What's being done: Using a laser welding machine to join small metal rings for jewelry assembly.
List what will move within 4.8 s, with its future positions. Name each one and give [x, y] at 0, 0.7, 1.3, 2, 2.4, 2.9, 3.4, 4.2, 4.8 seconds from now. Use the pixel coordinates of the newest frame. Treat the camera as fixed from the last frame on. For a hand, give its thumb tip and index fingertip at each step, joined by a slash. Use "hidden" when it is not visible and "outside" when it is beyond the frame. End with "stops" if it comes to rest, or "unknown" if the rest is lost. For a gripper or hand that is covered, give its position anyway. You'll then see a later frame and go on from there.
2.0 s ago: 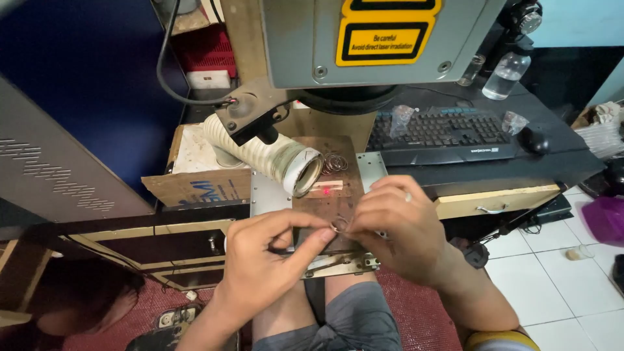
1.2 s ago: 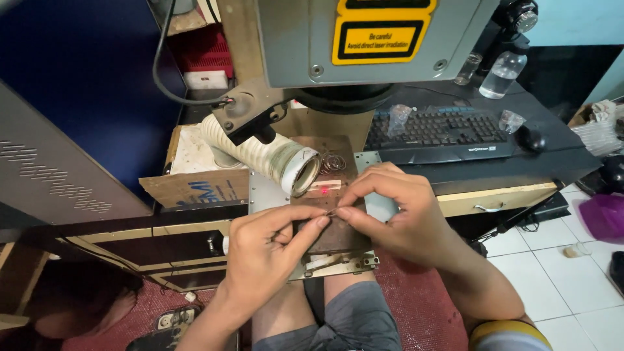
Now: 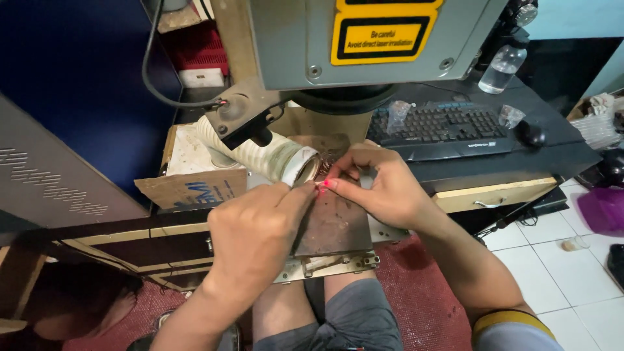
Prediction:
left hand: [305, 184]/[302, 196] [292, 196]/[301, 218] [296, 237]/[283, 201] [303, 241]/[283, 203] [304, 244]/[282, 203] [177, 219]/[187, 207] [194, 249]/[179, 232] [166, 242]/[165, 231] [249, 240]/[236, 230]
right hand: [329, 182]/[336, 185] [330, 181]/[335, 184] [370, 244]/[356, 175] [370, 244]/[354, 172] [370, 241]/[354, 172] [381, 168]/[404, 133] [383, 177]/[408, 139] [405, 150]/[411, 135] [329, 182]/[332, 176]

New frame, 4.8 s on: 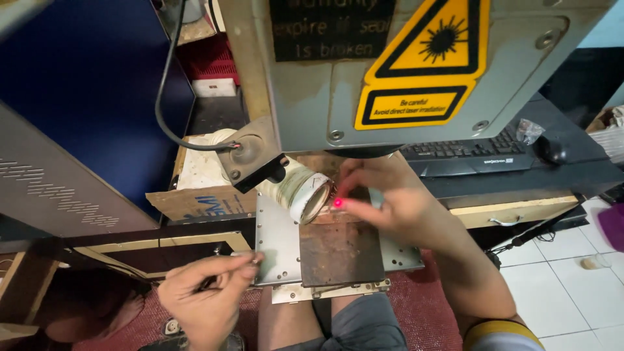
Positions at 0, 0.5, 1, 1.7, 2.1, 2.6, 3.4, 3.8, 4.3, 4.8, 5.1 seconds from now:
small metal ring: [334, 203] [342, 175] hidden hidden hidden hidden hidden hidden hidden hidden hidden
small metal ring: [256, 258] [315, 252] [333, 250] [336, 245] [337, 231] [331, 210] stops
bunch of small metal rings: [207, 284] [263, 266] hidden hidden hidden hidden hidden hidden hidden hidden hidden
left hand: [260, 265]/[246, 254] [318, 261]/[312, 254] [331, 258]/[324, 256] [330, 249]/[330, 249] [331, 239]/[330, 228] [315, 209]/[316, 222] [316, 247]/[299, 238] [308, 260]/[293, 227] [311, 263]/[296, 226] [312, 266]/[295, 227] [312, 268]/[295, 227]
right hand: [342, 205]/[345, 199] [346, 166]/[345, 172] [341, 261]/[336, 248] [344, 249]/[343, 239] [341, 229]/[349, 228] [339, 206]/[344, 204] [369, 219]/[371, 186] [381, 272]/[369, 193] stops

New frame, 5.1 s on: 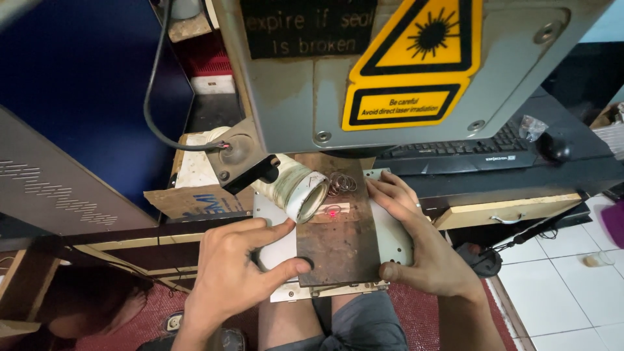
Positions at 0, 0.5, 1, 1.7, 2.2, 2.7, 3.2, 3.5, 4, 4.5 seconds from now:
small metal ring: [332, 210] [332, 210] [332, 210] [332, 210] [334, 206] [342, 181] hidden hidden hidden hidden
small metal ring: hidden hidden hidden hidden hidden [301, 240] [323, 244] [333, 248] stops
left hand: [310, 265]/[293, 224] [235, 220]/[251, 217] [190, 231]/[178, 206] [173, 228]/[164, 219] [207, 227]/[204, 230] [300, 242]/[301, 233] [326, 245]/[315, 221] [335, 254]/[323, 220] [324, 247]/[316, 209] [327, 245]/[319, 205]
right hand: [381, 274]/[365, 186] [403, 168]/[420, 136] [396, 178]/[431, 143] [418, 162]/[447, 139] [338, 213]/[337, 197] [344, 181]/[348, 177] [353, 189]/[356, 181] [340, 246]/[338, 244] [342, 244]/[340, 240] [341, 248]/[341, 240]

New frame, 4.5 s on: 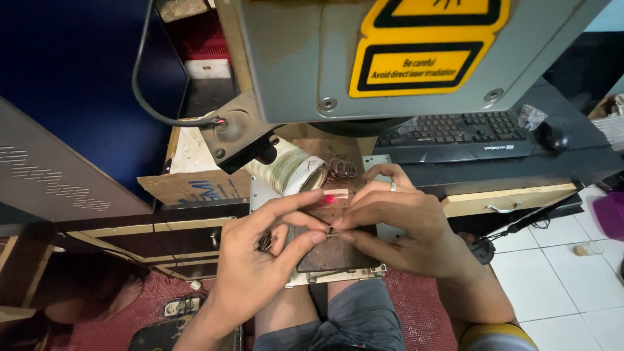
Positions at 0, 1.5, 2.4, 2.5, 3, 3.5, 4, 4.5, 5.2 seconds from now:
small metal ring: [331, 232] [330, 194] stops
left hand: [326, 234]/[318, 193] [307, 186]/[308, 217] [299, 244]/[285, 210] [299, 243]/[287, 210] [304, 256]/[285, 210] [304, 252]/[285, 210] [304, 255]/[285, 211] [175, 237]/[172, 228] [212, 280]/[202, 264]
right hand: [340, 237]/[340, 229] [337, 193]/[340, 186] [377, 255]/[367, 177] [378, 257]/[367, 176] [377, 256]/[367, 178] [377, 254]/[368, 176] [375, 256]/[367, 177] [392, 169]/[418, 135] [399, 171]/[430, 146]

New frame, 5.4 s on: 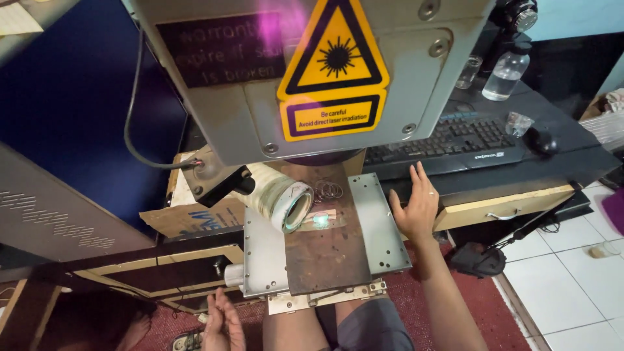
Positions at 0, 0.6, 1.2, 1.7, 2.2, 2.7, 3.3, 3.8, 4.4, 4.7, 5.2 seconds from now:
small metal ring: hidden hidden hidden [283, 262] [302, 251] [318, 255] [314, 243] [309, 235] [309, 218] stops
left hand: [218, 311]/[212, 295] [199, 313]/[202, 311] [235, 306]/[219, 297] [271, 261]/[285, 256] [296, 242]/[309, 260] [312, 243]/[320, 270] [313, 254]/[307, 242] [301, 246]/[299, 236] [296, 209]/[291, 247] [278, 214]/[291, 254] [283, 211]/[293, 248]
right hand: [394, 191]/[412, 167] [414, 182]/[418, 168] [318, 217]/[325, 211] [328, 170]/[331, 178] [330, 219]/[334, 210] [327, 253]/[324, 259] [322, 238]/[324, 235] [313, 239]/[321, 232] [321, 212]/[328, 211] stops

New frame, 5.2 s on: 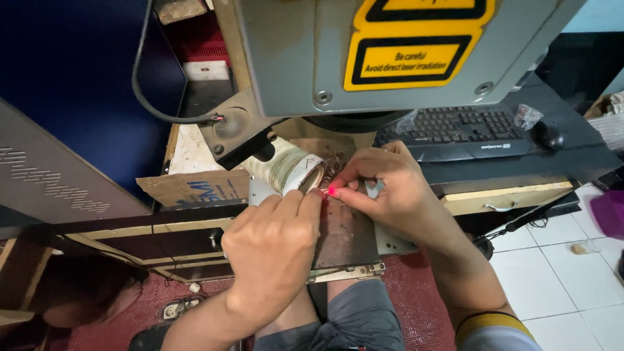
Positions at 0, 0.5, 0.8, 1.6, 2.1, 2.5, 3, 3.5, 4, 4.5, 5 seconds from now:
left hand: [297, 183]/[305, 222] [288, 189]/[305, 224] [328, 223]/[311, 209] [300, 247]/[288, 212] [305, 256]/[287, 214] [305, 258]/[285, 215] [222, 215]/[238, 200] [177, 227]/[163, 213] [163, 222]/[156, 218] [167, 222]/[184, 207] [272, 239]/[266, 234]
right hand: [333, 190]/[340, 192] [330, 193]/[340, 191] [348, 202]/[353, 183] [374, 258]/[364, 181] [375, 255]/[364, 181] [376, 253]/[360, 179] [406, 171]/[412, 132] [390, 173]/[421, 135] [417, 153]/[422, 137] [360, 189]/[363, 176] [330, 187]/[338, 185]

